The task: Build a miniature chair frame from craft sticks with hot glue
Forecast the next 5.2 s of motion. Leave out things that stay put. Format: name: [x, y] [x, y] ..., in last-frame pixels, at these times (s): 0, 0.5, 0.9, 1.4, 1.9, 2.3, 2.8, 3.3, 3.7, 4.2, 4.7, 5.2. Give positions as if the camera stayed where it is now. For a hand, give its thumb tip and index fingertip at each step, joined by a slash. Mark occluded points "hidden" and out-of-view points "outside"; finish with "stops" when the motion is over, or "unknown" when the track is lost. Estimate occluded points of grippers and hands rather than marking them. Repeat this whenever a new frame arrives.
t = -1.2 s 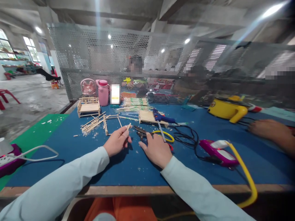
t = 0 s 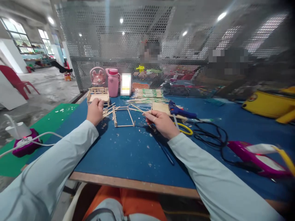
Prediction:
rectangular wooden stick frame: [124, 117] [124, 117] [125, 116] [138, 115] [138, 115] [136, 118] [133, 120] [136, 119] [136, 118] [134, 118] [134, 119] [132, 118]
thin wooden stick: [138, 109] [137, 113] [128, 117] [136, 117] [136, 116] [134, 120] [132, 120] [135, 122] [135, 122] [134, 119] [134, 120] [133, 117]
left hand: [103, 101]/[103, 106] [117, 119]/[114, 110] [121, 123]/[121, 120] [132, 126]/[129, 119] [129, 125]/[126, 111] [129, 125]/[127, 119] [129, 123]/[126, 119] [128, 119]/[123, 122] [129, 118]/[123, 121] [125, 114]/[126, 114] [125, 114]/[125, 113] [121, 111]/[117, 111]
right hand: [143, 114]/[145, 119] [143, 117]/[142, 120] [135, 119]/[134, 122] [144, 119]/[145, 124] [146, 116]/[145, 122] [144, 121]/[144, 126] [142, 122]/[142, 127] [145, 121]/[139, 124] [144, 125]/[141, 119] [145, 123]/[144, 120] [141, 123]/[143, 124] [137, 122]/[142, 122]

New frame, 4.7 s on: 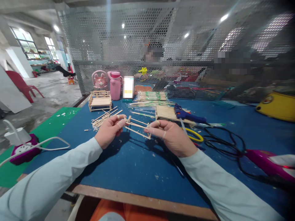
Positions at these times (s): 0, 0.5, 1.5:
rectangular wooden stick frame: [138, 128] [135, 126] [132, 121]
thin wooden stick: [137, 126] [136, 122] [145, 132]
left hand: [127, 120]/[127, 118] [123, 115]/[119, 116] [124, 109]/[122, 109]
right hand: [145, 129]/[148, 130] [141, 128]/[146, 128] [153, 137]/[151, 135]

